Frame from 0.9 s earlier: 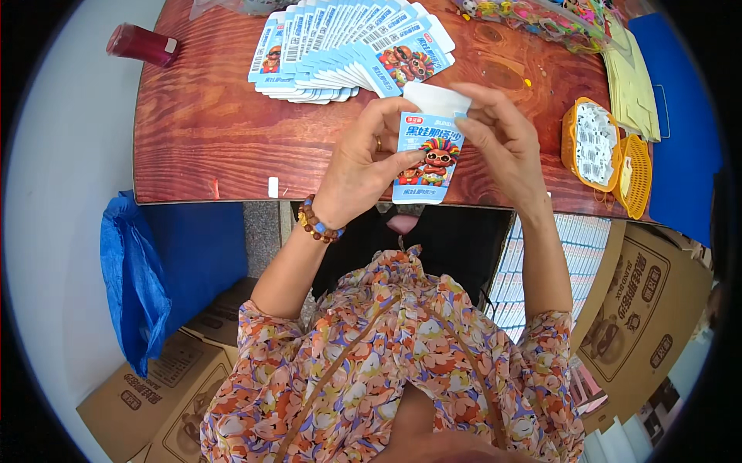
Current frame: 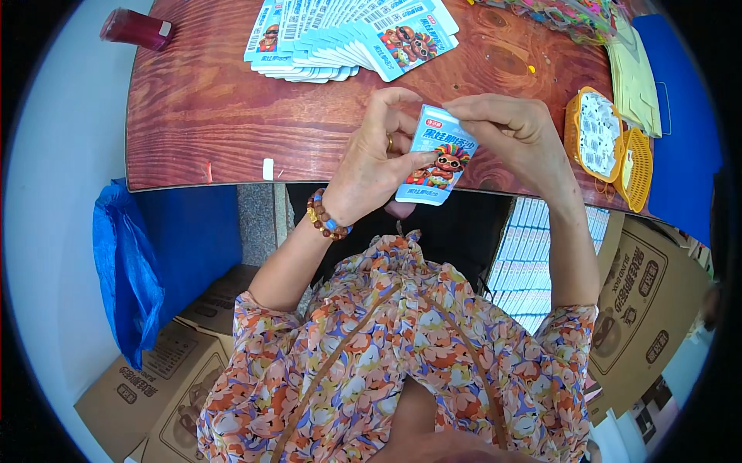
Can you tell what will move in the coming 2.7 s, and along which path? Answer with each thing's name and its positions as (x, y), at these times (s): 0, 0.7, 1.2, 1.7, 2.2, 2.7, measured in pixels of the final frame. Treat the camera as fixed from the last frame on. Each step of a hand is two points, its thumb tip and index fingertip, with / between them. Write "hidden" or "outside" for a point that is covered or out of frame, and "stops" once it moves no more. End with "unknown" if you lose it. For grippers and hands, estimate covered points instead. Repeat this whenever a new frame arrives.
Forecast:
small blue cartoon-printed box: (436, 156) (442, 161) (432, 152) (324, 71) (240, 76) (278, 77)
left hand: (432, 158)/(415, 100) (438, 155)/(440, 116) (420, 145)/(421, 96) (376, 74)/(273, 27) (281, 73)/(240, 56) (316, 100)/(262, 57)
right hand: (465, 126)/(452, 113) (466, 136)/(451, 112) (460, 126)/(452, 100) (353, 51)/(341, 51) outside outside

